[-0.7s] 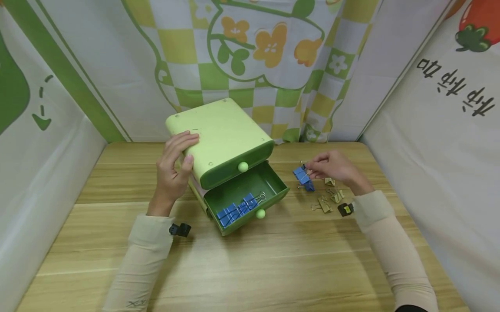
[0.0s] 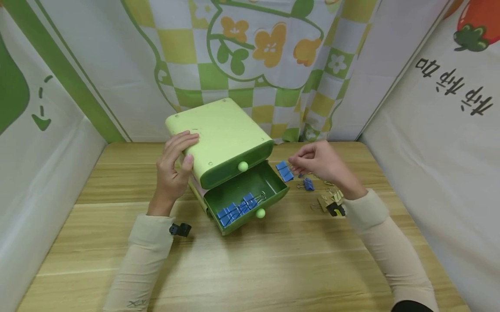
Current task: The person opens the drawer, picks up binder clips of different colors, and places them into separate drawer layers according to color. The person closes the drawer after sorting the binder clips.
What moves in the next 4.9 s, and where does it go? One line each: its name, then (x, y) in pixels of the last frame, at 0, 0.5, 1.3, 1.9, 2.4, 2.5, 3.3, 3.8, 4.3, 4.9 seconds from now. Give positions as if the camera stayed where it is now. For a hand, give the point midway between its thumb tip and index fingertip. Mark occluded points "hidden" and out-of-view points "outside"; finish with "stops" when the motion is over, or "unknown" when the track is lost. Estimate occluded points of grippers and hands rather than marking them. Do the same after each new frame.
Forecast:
blue binder clip: (284, 172) (267, 184) (255, 197) stops
blue binder clip: (308, 185) (308, 185) (308, 185) (308, 185) (308, 185) (308, 185) (308, 188) (299, 193) (294, 172) (279, 172)
right hand: (282, 163) (263, 176) (249, 189) (261, 182) (287, 166) (290, 168) (295, 181) (293, 183) (292, 164) (275, 165)

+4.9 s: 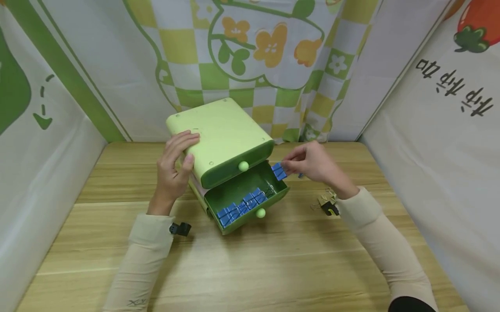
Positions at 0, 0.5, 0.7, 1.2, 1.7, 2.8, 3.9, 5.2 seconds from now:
blue binder clip: (279, 172) (267, 184) (264, 189) stops
blue binder clip: (302, 171) (302, 171) (302, 171) (302, 171) (302, 172) (298, 169) (289, 161) (253, 180)
right hand: (275, 165) (262, 178) (259, 182) (272, 165) (296, 161) (296, 172) (289, 156) (254, 172)

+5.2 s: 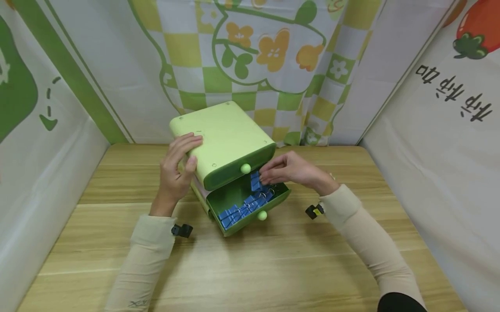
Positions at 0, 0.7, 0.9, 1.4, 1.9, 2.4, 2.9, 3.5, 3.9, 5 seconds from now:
green middle drawer with round knob: (247, 201) (247, 201) (247, 201) (247, 201) (247, 201) (247, 200) (245, 195) (240, 188) stops
right hand: (256, 174) (251, 177) (257, 174) (266, 208) (255, 223) (254, 220) (250, 212) (241, 200) (238, 196) (240, 203)

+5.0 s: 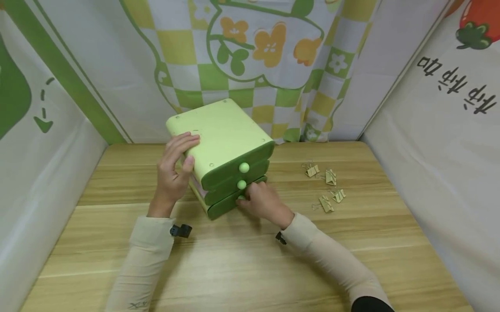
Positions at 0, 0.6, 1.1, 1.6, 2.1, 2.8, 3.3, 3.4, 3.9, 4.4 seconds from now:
green bottom drawer with round knob: (235, 201) (240, 204) (243, 208) (246, 211) stops
yellow binder clip: (326, 205) (326, 205) (326, 205) (326, 205) (326, 205) (326, 205) (326, 205) (324, 205) (317, 206) (304, 195)
right hand: (239, 202) (243, 208) (250, 219) (254, 226) (263, 230) (301, 200) (317, 201) (316, 201) (309, 200) (305, 186)

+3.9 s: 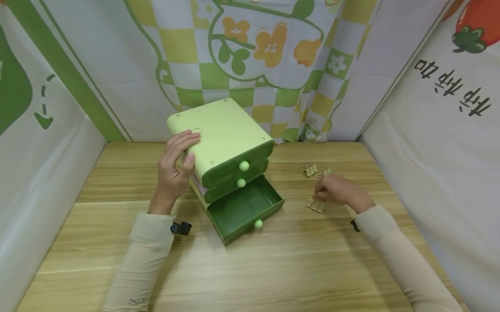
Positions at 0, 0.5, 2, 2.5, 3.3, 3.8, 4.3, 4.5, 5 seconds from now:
yellow binder clip: (316, 205) (303, 194) (246, 202) (231, 217) (226, 226) stops
yellow binder clip: (311, 171) (311, 171) (311, 171) (311, 171) (311, 171) (311, 171) (311, 171) (311, 171) (302, 175)
right hand: (307, 199) (303, 186) (247, 194) (231, 209) (236, 210) (274, 171) (296, 161) (298, 163) (295, 169)

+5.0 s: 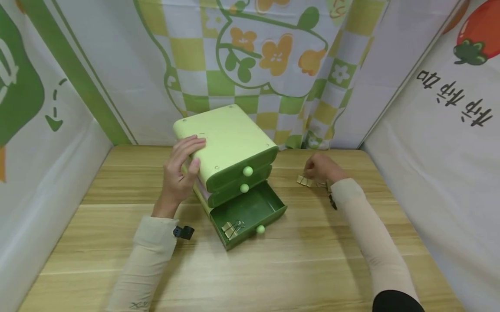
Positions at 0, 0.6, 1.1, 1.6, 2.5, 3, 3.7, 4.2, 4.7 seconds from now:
yellow binder clip: (305, 181) (293, 179) (282, 185) (263, 200) (243, 219) (238, 222) stops
right hand: (297, 174) (292, 173) (282, 178) (263, 191) (239, 210) (237, 213) (294, 182) (327, 187) (324, 193)

